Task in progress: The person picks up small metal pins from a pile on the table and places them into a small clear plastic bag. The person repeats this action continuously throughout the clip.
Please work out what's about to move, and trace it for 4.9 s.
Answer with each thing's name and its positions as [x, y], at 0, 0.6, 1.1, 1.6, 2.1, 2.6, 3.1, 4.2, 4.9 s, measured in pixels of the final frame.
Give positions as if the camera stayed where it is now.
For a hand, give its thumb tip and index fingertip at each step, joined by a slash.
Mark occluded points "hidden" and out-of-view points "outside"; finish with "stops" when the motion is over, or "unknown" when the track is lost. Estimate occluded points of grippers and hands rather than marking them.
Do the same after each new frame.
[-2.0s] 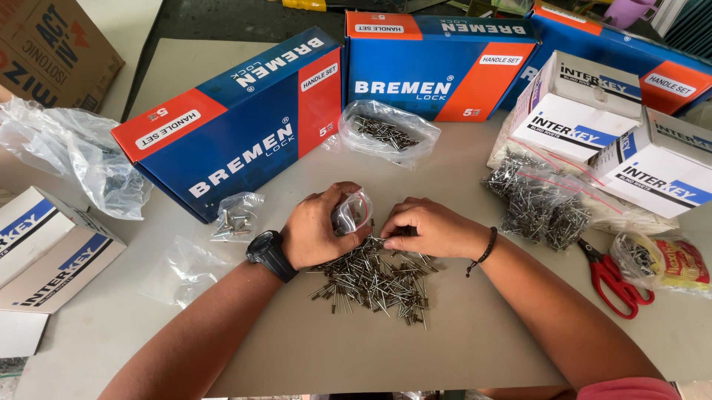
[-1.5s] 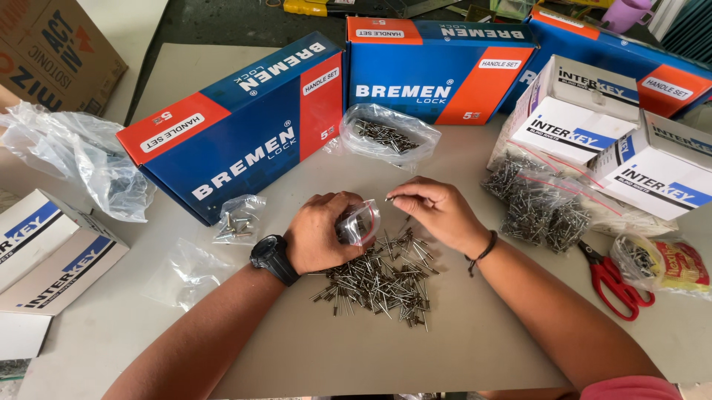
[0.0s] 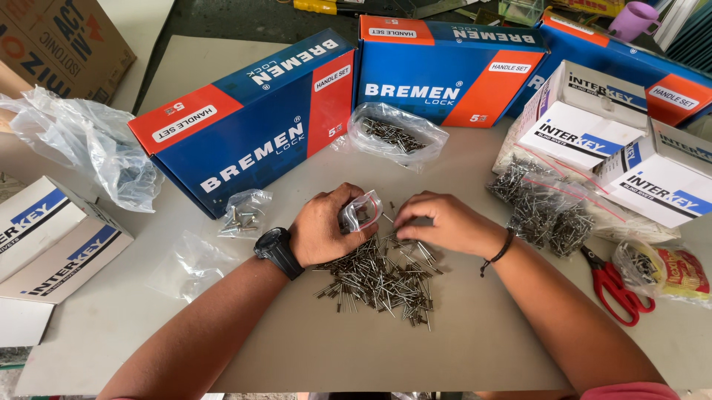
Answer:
right hand: [398, 233]/[395, 228] [404, 221]/[396, 210] [383, 213]/[376, 204] [381, 255]/[384, 224] [395, 219]/[389, 218] [409, 190]/[396, 178] [379, 236]/[376, 232] [405, 198]/[406, 191] [374, 230]/[379, 209]

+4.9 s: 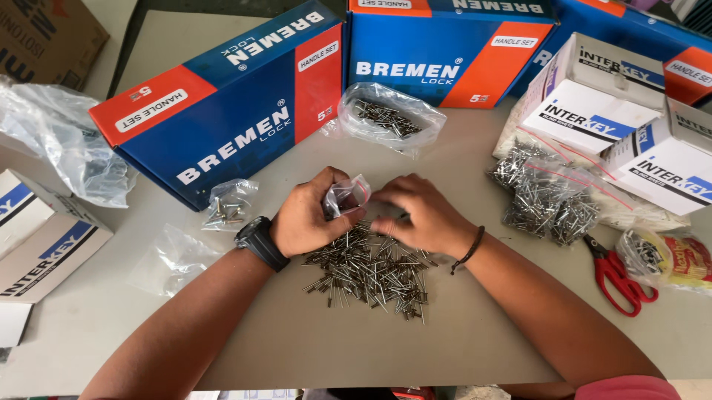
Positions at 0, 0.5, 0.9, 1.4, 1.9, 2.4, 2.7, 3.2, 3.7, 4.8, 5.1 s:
small clear zip bag: [346, 197] [348, 200] [348, 198] [350, 201] [353, 205] [349, 199] [354, 204] stops
small metal pin: hidden hidden [387, 222] [396, 195] hidden hidden hidden hidden hidden hidden hidden
small metal pin: hidden hidden hidden hidden hidden hidden hidden hidden hidden [382, 197] [390, 172]
left hand: [361, 214]/[350, 190] [363, 217]/[352, 191] [364, 217]/[351, 189] [365, 218]/[353, 189] [366, 224]/[353, 193] [360, 215]/[347, 186] [368, 221]/[356, 191] [369, 219]/[359, 191] [370, 229]/[363, 194] [372, 223]/[361, 194] [373, 222]/[361, 195]
right hand: [365, 221]/[370, 198] [376, 222]/[376, 220] [394, 220]/[392, 216] [400, 196]/[394, 192] [388, 194]/[381, 180] [381, 243]/[380, 215] [377, 229]/[371, 228] [388, 201]/[381, 194] [377, 213]/[374, 201] [386, 198]/[384, 195] [389, 191]/[392, 178]

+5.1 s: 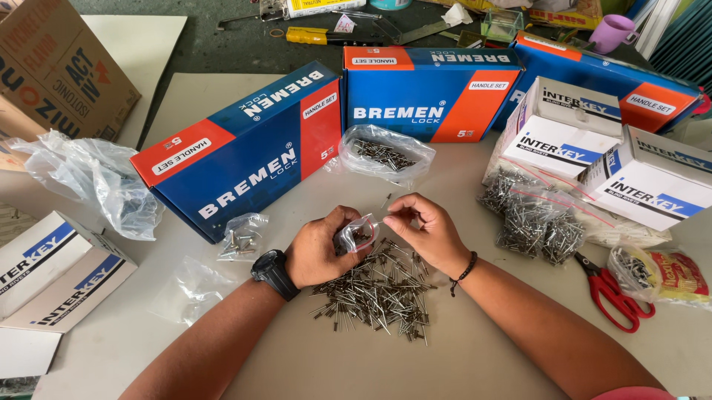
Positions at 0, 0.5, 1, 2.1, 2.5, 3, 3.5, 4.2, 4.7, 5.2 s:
small clear zip bag: [356, 234] [355, 227] [358, 235] [318, 211] [330, 214] [354, 234] [354, 238] [350, 233] [354, 232] [358, 235]
small metal pin: [385, 202] [368, 192] [368, 192] [368, 192] hidden hidden hidden hidden hidden hidden
left hand: [372, 249]/[360, 224] [370, 249]/[357, 201] [369, 257]/[362, 196] [329, 222]/[315, 173] [344, 228]/[321, 169] [361, 252]/[353, 188] stops
right hand: [386, 220]/[389, 208] [373, 244]/[378, 242] [378, 245]/[383, 243] [384, 206]/[381, 190] [349, 236]/[351, 228] [378, 226]/[378, 218] [373, 231]/[367, 214] [385, 277]/[387, 229] [382, 249]/[375, 247] [380, 252]/[375, 251]

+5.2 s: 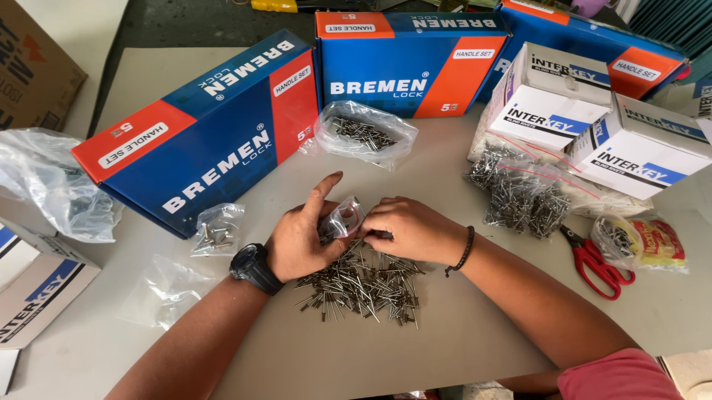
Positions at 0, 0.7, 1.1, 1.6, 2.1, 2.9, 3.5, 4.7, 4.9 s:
small clear zip bag: [342, 220] [339, 222] [335, 218] [330, 216] [331, 216] [339, 219] [325, 215] [340, 222] [341, 222]
left hand: [348, 238]/[338, 172] [349, 243]/[334, 171] [345, 236]/[321, 165] [345, 231]/[317, 163] [345, 232]/[319, 163] [348, 238]/[332, 168] [338, 226]/[303, 162] [362, 236]/[346, 202] [362, 234]/[346, 202]
right hand: [366, 237]/[361, 235] [373, 201]/[362, 194] [367, 198]/[359, 187] [353, 237]/[346, 234] [358, 242]/[353, 240] [379, 185]/[375, 177] [355, 229]/[356, 207] [366, 211]/[358, 205] [369, 207]/[363, 191]

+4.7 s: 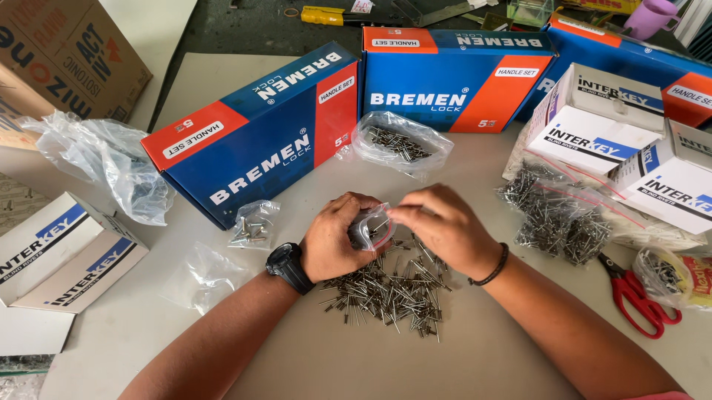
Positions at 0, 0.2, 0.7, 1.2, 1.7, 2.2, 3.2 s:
small clear zip bag: [372, 228] [373, 228] [362, 211] [360, 210] [368, 216] [367, 217] [359, 218]
small metal pin: hidden hidden hidden [390, 223] [398, 199] hidden hidden
left hand: [392, 243]/[379, 208] [391, 241]/[379, 209] [377, 230]/[363, 210] [375, 225]/[364, 212] [385, 237]/[371, 210] [386, 237]/[370, 210] [377, 232]/[373, 205]
right hand: [398, 218]/[391, 212] [402, 214]/[398, 199] [379, 268]/[379, 236] [396, 225]/[393, 219] [412, 196]/[409, 188] [396, 219]/[401, 195] [389, 256]/[385, 248]

